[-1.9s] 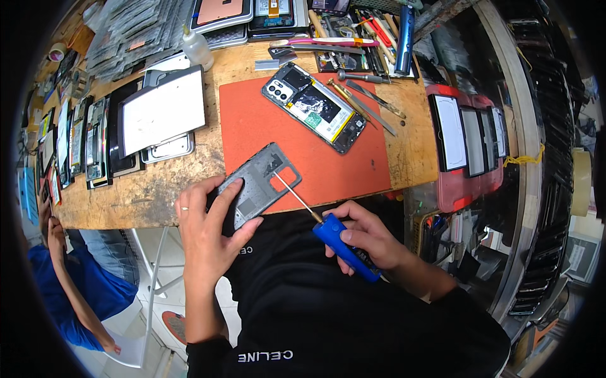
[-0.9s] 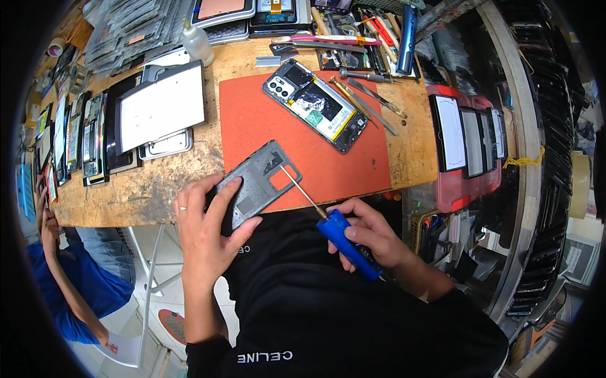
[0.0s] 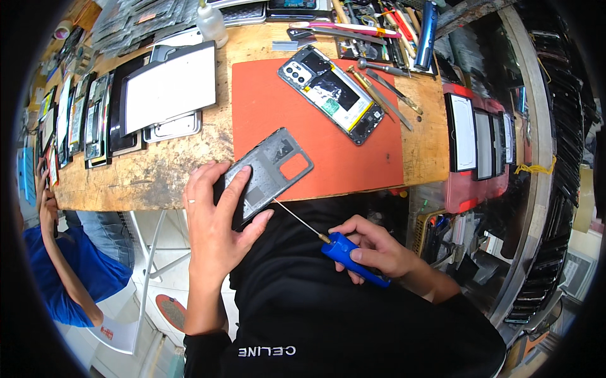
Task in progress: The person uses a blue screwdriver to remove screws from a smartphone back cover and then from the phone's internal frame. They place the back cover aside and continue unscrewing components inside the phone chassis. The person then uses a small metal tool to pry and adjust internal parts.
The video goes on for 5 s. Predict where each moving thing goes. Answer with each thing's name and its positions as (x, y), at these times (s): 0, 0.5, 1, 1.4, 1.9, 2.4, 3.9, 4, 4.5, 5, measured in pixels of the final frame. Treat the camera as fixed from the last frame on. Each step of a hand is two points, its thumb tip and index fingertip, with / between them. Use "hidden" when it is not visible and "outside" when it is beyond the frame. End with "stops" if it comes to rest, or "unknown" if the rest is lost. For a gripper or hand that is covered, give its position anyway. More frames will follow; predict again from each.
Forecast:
blue electric screwdriver: (346, 253) (335, 260) (345, 253) (355, 245) (336, 257) (340, 252) (340, 266) (341, 266) (345, 260) (339, 268)
left hand: (261, 214)/(245, 171) (252, 217)/(248, 170) (250, 216)/(246, 170) (252, 215)/(246, 171) (254, 216)/(244, 170) (257, 214)/(244, 172) (261, 235)/(256, 191) (260, 234)/(257, 192) (255, 230)/(257, 190) (252, 230)/(255, 190)
right hand: (349, 255)/(331, 232) (338, 262)/(319, 239) (349, 251)/(330, 231) (360, 244)/(341, 222) (340, 262)/(320, 232) (344, 258)/(325, 227) (342, 271)/(324, 247) (342, 269)/(324, 246) (346, 261)/(331, 241) (339, 271)/(326, 248)

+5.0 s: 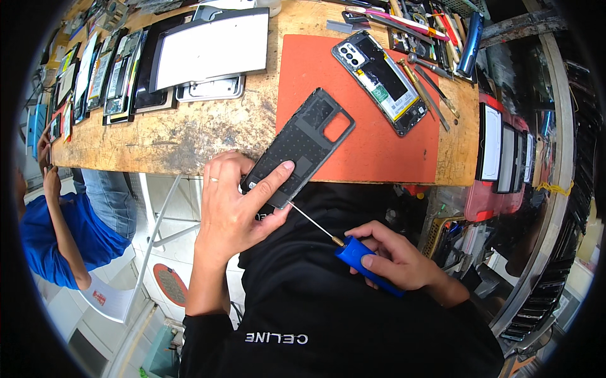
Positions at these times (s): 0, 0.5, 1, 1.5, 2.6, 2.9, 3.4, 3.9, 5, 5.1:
blue electric screwdriver: (360, 258) (366, 248) (392, 225) (405, 228) (385, 229) (389, 225) (393, 212) (389, 197) stops
phone back cover: (299, 150) (295, 151) (285, 160) (290, 146) (284, 135) stops
left hand: (276, 208)/(288, 167) (274, 209)/(285, 165) (240, 214)/(260, 168) (318, 190)/(337, 126) (302, 190)/(318, 153) (299, 190)/(322, 161) (303, 189)/(330, 162) (305, 189)/(332, 156) stops
right hand: (361, 261)/(348, 236) (370, 249)/(356, 225) (399, 225)/(385, 199) (408, 236)/(396, 202) (384, 235)/(373, 206) (388, 231)/(381, 199) (390, 220)/(386, 187) (386, 204)/(379, 172) stops

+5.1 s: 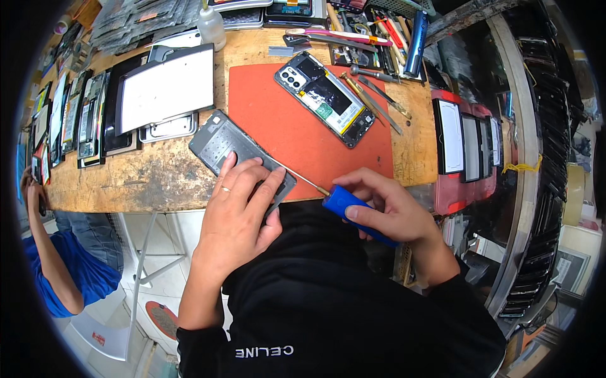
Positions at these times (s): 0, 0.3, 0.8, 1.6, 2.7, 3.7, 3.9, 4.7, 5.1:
blue electric screwdriver: (349, 208) (367, 225) (361, 220) (342, 190) (336, 182) (357, 276) (388, 248) (295, 245) (331, 245)
phone back cover: (241, 159) (242, 154) (241, 155) (240, 151) (240, 151) (243, 160) (243, 160) (229, 176) (239, 172)
left hand: (270, 211)/(284, 175) (268, 213)/(290, 189) (267, 210)/(287, 177) (280, 202)/(268, 152) (277, 196)/(265, 153) (237, 278)/(212, 275) (139, 262)/(122, 246) (235, 215)/(236, 207) (217, 200)/(202, 169)
right hand: (348, 215)/(337, 185) (367, 232)/(353, 203) (360, 227)/(348, 197) (336, 193)/(327, 164) (330, 186)/(321, 159) (372, 288)/(331, 260) (400, 259)/(368, 223) (294, 261)/(282, 220) (330, 251)/(314, 218)

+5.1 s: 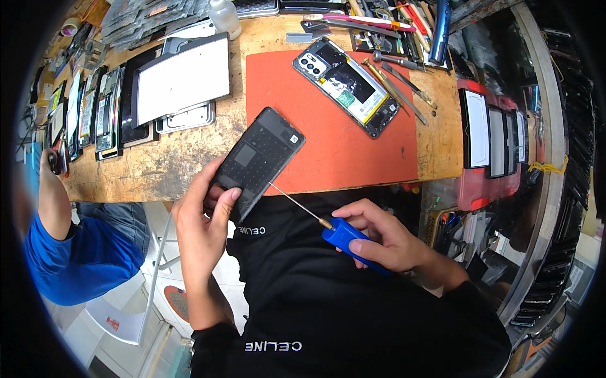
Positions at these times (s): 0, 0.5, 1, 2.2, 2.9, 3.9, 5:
blue electric screwdriver: (349, 241) (336, 250) (340, 248) (352, 240) stops
left hand: (235, 193)/(220, 161) (237, 189)/(224, 148) (237, 188)/(225, 146) (232, 197)/(227, 158) (231, 197)/(226, 157) (231, 195)/(222, 150) (229, 189)/(226, 150)
right hand: (348, 247)/(334, 212) (334, 255)/(321, 226) (339, 251)/(327, 223) (351, 241)/(341, 214) (349, 244)/(339, 217) stops

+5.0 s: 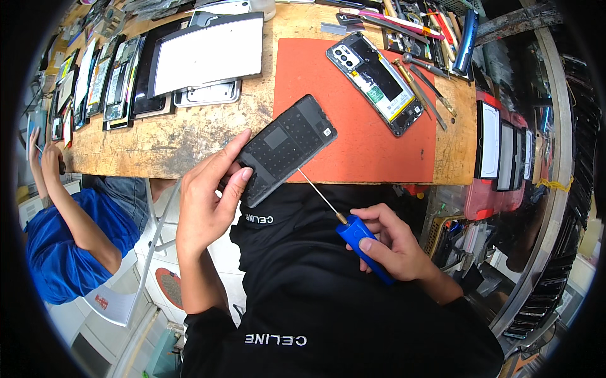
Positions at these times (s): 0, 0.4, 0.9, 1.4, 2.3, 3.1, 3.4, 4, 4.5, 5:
blue electric screwdriver: (360, 240) (336, 252) (336, 254) (345, 246) (435, 172) (394, 216) (392, 194) (415, 184) (420, 205) (387, 248)
phone back cover: (282, 152) (285, 150) (285, 151) (283, 151) (329, 145) (330, 195) (331, 156) (209, 43) stops
opened smartphone with exposed battery: (376, 83) (376, 83) (376, 83) (376, 83) (376, 83) (376, 83) (376, 83) (380, 85) (348, 115) (336, 154)
left hand: (244, 172)/(246, 131) (248, 171)/(247, 130) (249, 171)/(249, 131) (248, 170)/(248, 131) (225, 99)/(263, 93) (203, 95)/(223, 115) (306, 157)/(294, 173) (337, 102)/(363, 58) (314, 136)/(355, 89) (324, 187)/(304, 184)
right hand: (358, 244)/(350, 215) (337, 260)/(324, 228) (337, 263)/(324, 230) (345, 253)/(334, 222) (391, 179)/(416, 159) (370, 239)/(371, 196) (360, 219)/(372, 171) (402, 183)/(402, 153) (421, 210)/(417, 168) (390, 264)/(367, 222)

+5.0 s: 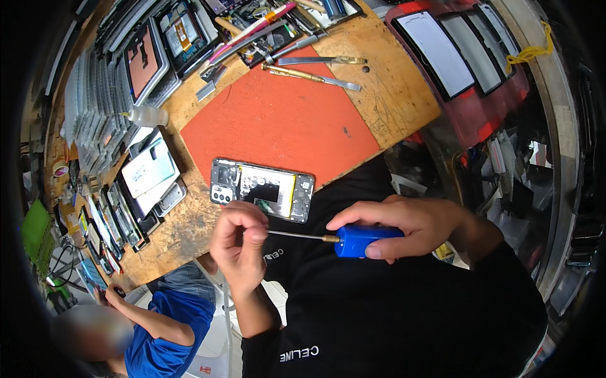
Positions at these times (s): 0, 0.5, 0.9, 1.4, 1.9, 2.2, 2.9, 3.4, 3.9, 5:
blue electric screwdriver: (363, 242) (401, 208) (401, 206) (391, 198) (377, 192) (409, 242) (421, 265) (407, 207) (402, 216) (404, 203)
left hand: (261, 225)/(254, 227) (314, 209)/(314, 187) (310, 216)/(317, 187) (310, 213)/(315, 182) (303, 208)/(296, 192) (320, 273)/(308, 270) (322, 305)/(308, 303) (301, 248)/(294, 241) (324, 220)/(319, 212) (326, 196)/(324, 189)
right hand: (370, 258)/(332, 225) (401, 224)/(378, 188) (401, 220)/(377, 186) (390, 211)/(366, 180) (377, 214)/(348, 175) (419, 258)/(375, 235) (438, 275)/(388, 257) (419, 225)/(386, 196) (403, 227)/(379, 206) (406, 209)/(379, 188)

